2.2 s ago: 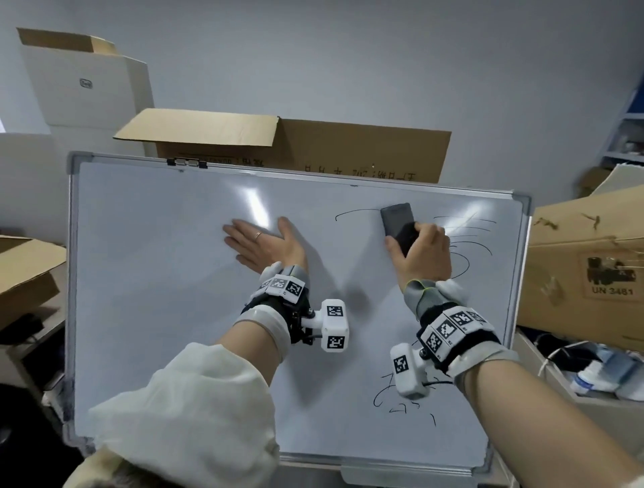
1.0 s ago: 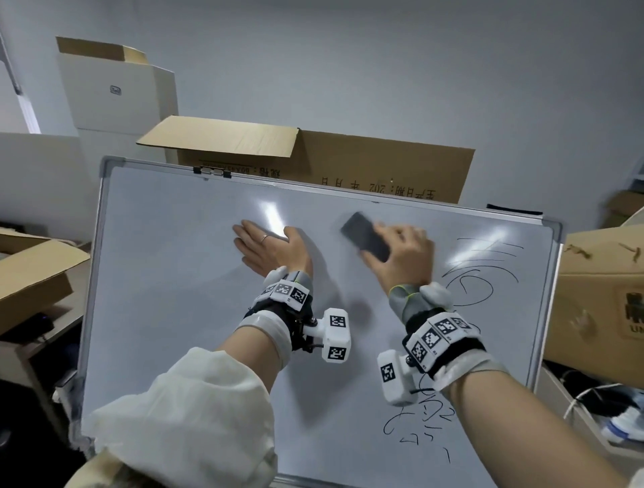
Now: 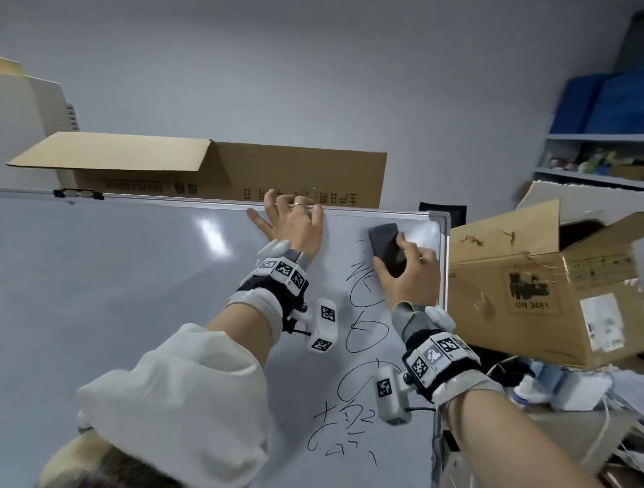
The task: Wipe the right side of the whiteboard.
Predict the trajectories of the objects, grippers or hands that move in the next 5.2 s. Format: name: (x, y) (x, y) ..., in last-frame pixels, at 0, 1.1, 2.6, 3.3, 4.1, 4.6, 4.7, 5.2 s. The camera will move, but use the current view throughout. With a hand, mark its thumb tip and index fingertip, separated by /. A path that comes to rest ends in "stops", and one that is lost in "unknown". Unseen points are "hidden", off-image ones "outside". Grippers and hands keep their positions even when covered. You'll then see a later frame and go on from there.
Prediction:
dark gray whiteboard eraser: (387, 247) (360, 243) (353, 275) (410, 266) (410, 266) (379, 274) (337, 295) (347, 294)
left hand: (317, 206)/(315, 211) (308, 204)/(314, 210) (316, 237)/(309, 203) stops
right hand: (375, 262)/(398, 239) (352, 260)/(369, 237) (344, 289)/(367, 271) (393, 276)/(418, 267) (396, 279)/(422, 266) (364, 290)/(387, 272) (335, 312)/(353, 288) (341, 312)/(361, 288)

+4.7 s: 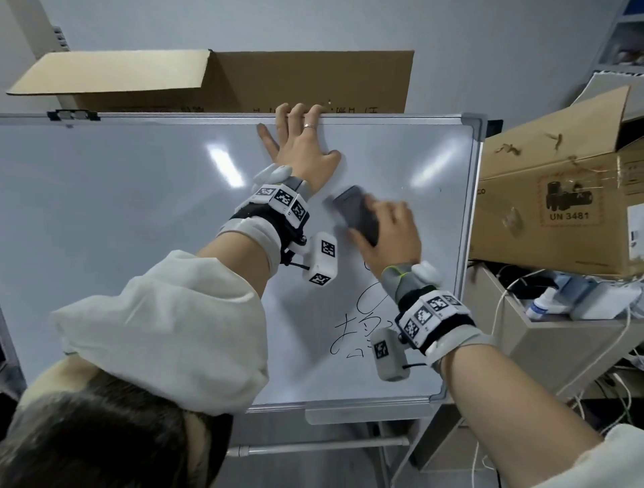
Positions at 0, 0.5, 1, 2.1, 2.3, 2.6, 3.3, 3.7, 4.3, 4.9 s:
dark gray whiteboard eraser: (356, 212) (366, 211) (409, 188) (403, 231) (368, 254) (408, 231) (368, 270) (362, 284) (340, 330) (341, 352)
left hand: (331, 156)/(322, 113) (334, 155)/(324, 113) (334, 154)/(324, 113) (288, 219)/(240, 186) (285, 237)/(242, 209) (289, 236)/(244, 210) (274, 322)/(231, 322) (286, 328)/(249, 331) (280, 334)/(249, 329) (278, 338)/(247, 335)
right hand: (355, 229)/(373, 204) (360, 229)/(381, 205) (395, 203)/(421, 186) (386, 243)/(418, 227) (358, 271)/(380, 247) (396, 247)/(422, 224) (367, 290)/(379, 264) (363, 300)/(368, 269) (346, 346)/(340, 315) (349, 368)/(342, 338)

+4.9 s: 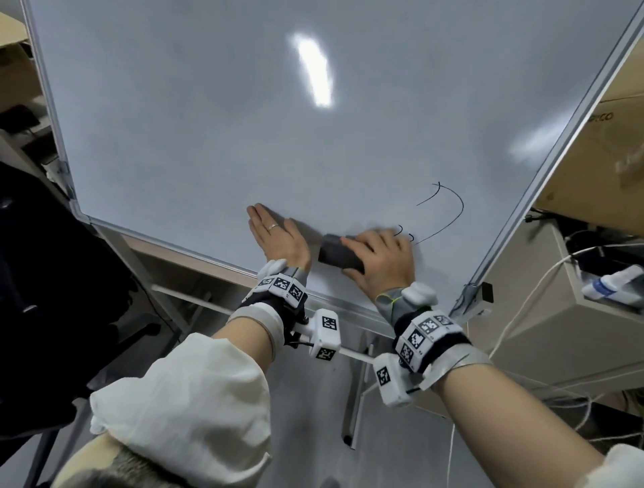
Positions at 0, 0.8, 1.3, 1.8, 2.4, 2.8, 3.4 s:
dark gray whiteboard eraser: (342, 254) (367, 273) (461, 183) (390, 284) (394, 307) (397, 303) (358, 317)
left hand: (283, 220)/(254, 208) (294, 236)/(269, 218) (307, 224)/(272, 219) (310, 242)/(277, 230) (311, 251)/(281, 234) (307, 248)/(276, 234) (308, 251)/(274, 234)
right hand: (345, 272)/(349, 240) (369, 293)/(375, 260) (450, 204)/(479, 171) (387, 302)/(400, 272) (393, 328)/(403, 298) (395, 321)/(403, 289) (362, 317)/(360, 303)

